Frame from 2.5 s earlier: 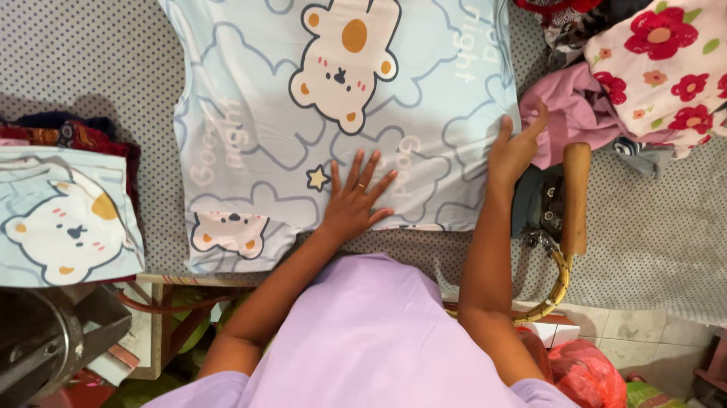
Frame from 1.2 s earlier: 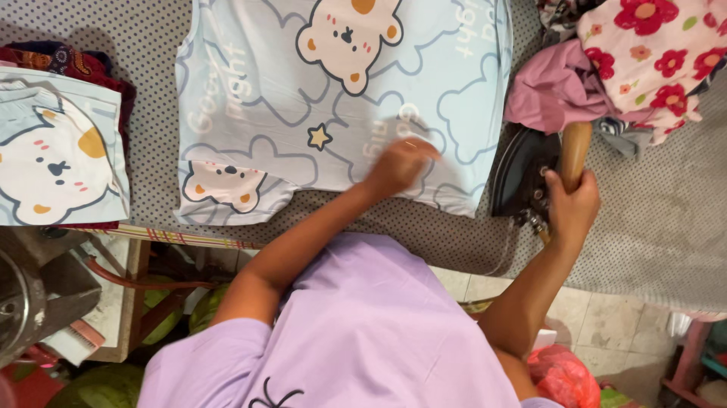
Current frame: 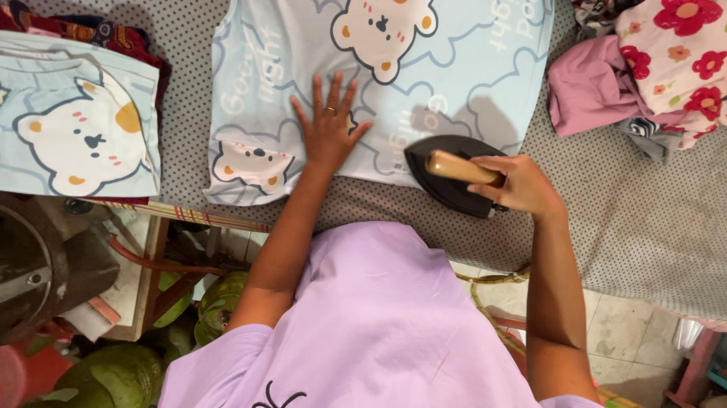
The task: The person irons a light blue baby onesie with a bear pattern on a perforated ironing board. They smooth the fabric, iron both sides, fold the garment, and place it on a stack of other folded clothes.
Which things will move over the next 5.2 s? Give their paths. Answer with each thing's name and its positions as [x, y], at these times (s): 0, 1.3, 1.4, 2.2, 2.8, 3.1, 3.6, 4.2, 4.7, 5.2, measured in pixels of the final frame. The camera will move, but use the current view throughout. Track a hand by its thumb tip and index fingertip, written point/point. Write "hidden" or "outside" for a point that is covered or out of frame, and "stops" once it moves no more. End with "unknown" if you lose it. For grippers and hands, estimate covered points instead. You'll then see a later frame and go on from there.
black iron with wooden handle: [457, 175] [311, 130] [301, 121] [285, 139] [490, 110] [490, 103] [524, 22] outside outside outside
left hand: [370, 124]/[354, 80] [214, 113]/[203, 122] [211, 112]/[204, 123] [205, 116]/[196, 125] [286, 97]/[272, 58] [351, 89]/[335, 42] [374, 55]/[357, 8] [380, 40]/outside [377, 36]/outside [366, 32]/outside
right hand: [474, 186]/[477, 157] [327, 139]/[317, 108] [312, 130]/[307, 97] [299, 151]/[292, 120] [507, 123]/[519, 98] [509, 112]/[531, 80] [544, 29]/outside outside outside outside

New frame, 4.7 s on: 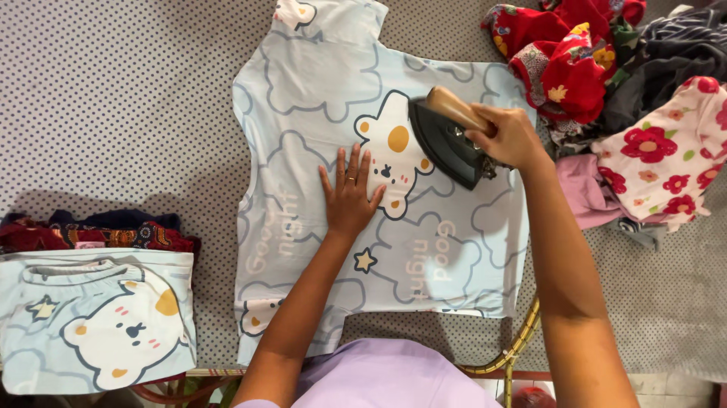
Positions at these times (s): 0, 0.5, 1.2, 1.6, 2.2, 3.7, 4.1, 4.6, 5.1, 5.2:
black iron with wooden handle: [452, 136] [432, 140] [537, 168] [486, 184] [434, 153] [502, 186] [448, 282] [458, 232] [360, 242] [349, 249]
left hand: [382, 185]/[365, 152] [371, 181]/[358, 151] [363, 183]/[347, 153] [360, 186]/[345, 155] [361, 184]/[345, 154] [385, 227]/[383, 197] [372, 229]/[363, 198] [333, 234]/[316, 207] [248, 223]/[235, 229] [242, 224]/[231, 230]
right hand: [472, 132]/[473, 105] [455, 144]/[450, 120] [546, 165]/[564, 151] [504, 181]/[515, 163] [445, 151]/[450, 126] [518, 190]/[528, 177] [474, 298]/[469, 277] [469, 237]/[483, 228] [367, 248]/[373, 229] [349, 255]/[352, 232]

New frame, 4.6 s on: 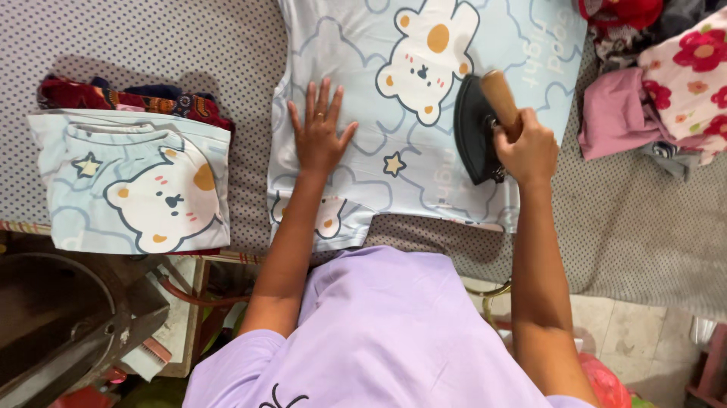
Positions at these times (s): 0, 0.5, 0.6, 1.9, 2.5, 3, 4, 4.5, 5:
black iron with wooden handle: [485, 126] [384, 121] [372, 123] [416, 150] [442, 85] [432, 71] outside outside outside
left hand: [355, 125]/[340, 90] [270, 99]/[257, 104] [265, 99]/[253, 106] [290, 166]/[293, 147] [354, 114]/[333, 76] [352, 86]/[331, 59] outside outside outside
right hand: [496, 131]/[513, 122] [391, 127]/[399, 107] [372, 129]/[377, 104] [421, 155]/[433, 131] [453, 82]/[469, 59] [450, 65]/[461, 37] outside outside outside

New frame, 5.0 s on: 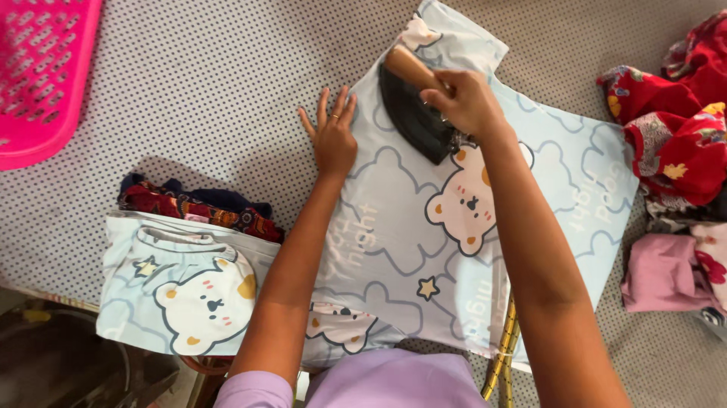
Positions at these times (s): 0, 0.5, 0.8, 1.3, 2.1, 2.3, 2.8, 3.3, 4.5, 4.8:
black iron with wooden handle: [416, 105] [407, 159] [478, 171] [640, 186] [620, 237] [556, 281] [528, 241] [458, 295] [427, 238] [407, 295]
left hand: [342, 127]/[353, 97] [343, 120]/[338, 87] [360, 124]/[366, 102] [380, 135]/[387, 107] [462, 217]/[459, 185] [453, 218]/[448, 187] [396, 253]/[387, 225] [365, 267]/[349, 242] [355, 262]/[327, 247] [340, 260]/[331, 261]
right hand: [425, 96]/[431, 83] [405, 167]/[408, 140] [484, 171]/[498, 149] [664, 175]/[673, 171] [643, 240]/[652, 239] [574, 296]/[581, 271] [542, 243]/[558, 231] [467, 299]/[475, 274] [432, 236]/[438, 210] [416, 306]/[407, 280]

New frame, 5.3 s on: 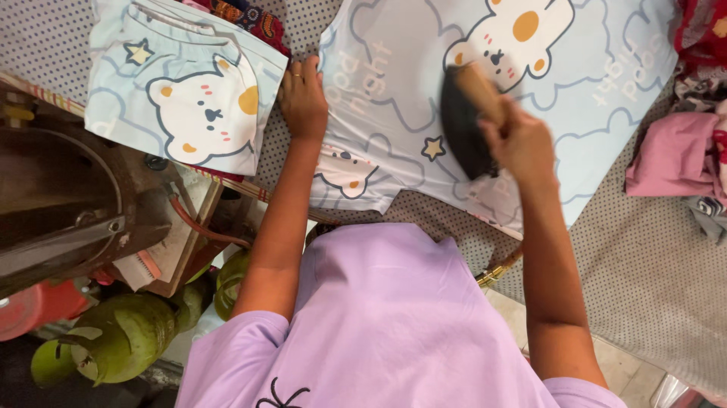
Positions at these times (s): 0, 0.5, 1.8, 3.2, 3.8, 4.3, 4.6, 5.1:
black iron with wooden handle: [473, 119] [525, 151] [605, 169] [667, 21] [612, 54] [548, 172] [515, 165] [374, 149]
left hand: [321, 76]/[312, 56] [428, 110]/[426, 65] [447, 123]/[444, 77] [500, 116]/[509, 75] [496, 113]/[499, 73] [474, 122]/[483, 85] [380, 126]/[379, 101] [291, 111]/[277, 123]
right hand: [484, 124]/[502, 104] [539, 162]/[551, 148] [625, 169]/[650, 169] [681, 10]/outside [628, 47]/[649, 38] [558, 189]/[562, 160] [518, 178]/[527, 154] [383, 162]/[370, 131]

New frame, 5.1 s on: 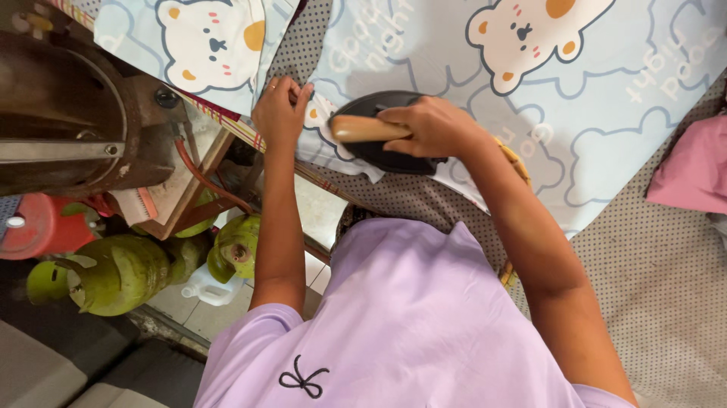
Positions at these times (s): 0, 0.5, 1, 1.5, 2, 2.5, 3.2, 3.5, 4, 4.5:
black iron with wooden handle: [383, 133] [359, 130] [454, 121] [514, 187] [641, 233] [600, 236] [645, 178] [715, 144] outside [657, 83]
left hand: [311, 86]/[295, 97] [282, 76]/[286, 72] [332, 88]/[327, 86] [451, 128]/[459, 94] [512, 230]/[537, 230] [526, 184]/[538, 167] [543, 159]/[556, 112] [573, 137]/[595, 89] [577, 132]/[597, 85] [558, 112]/[564, 61]
right hand: [390, 147]/[382, 114] [361, 143]/[356, 111] [457, 122]/[472, 107] [522, 200]/[542, 180] [660, 242]/[683, 246] [613, 243]/[644, 230] [663, 187]/[691, 168] outside outside [673, 89]/[688, 69]

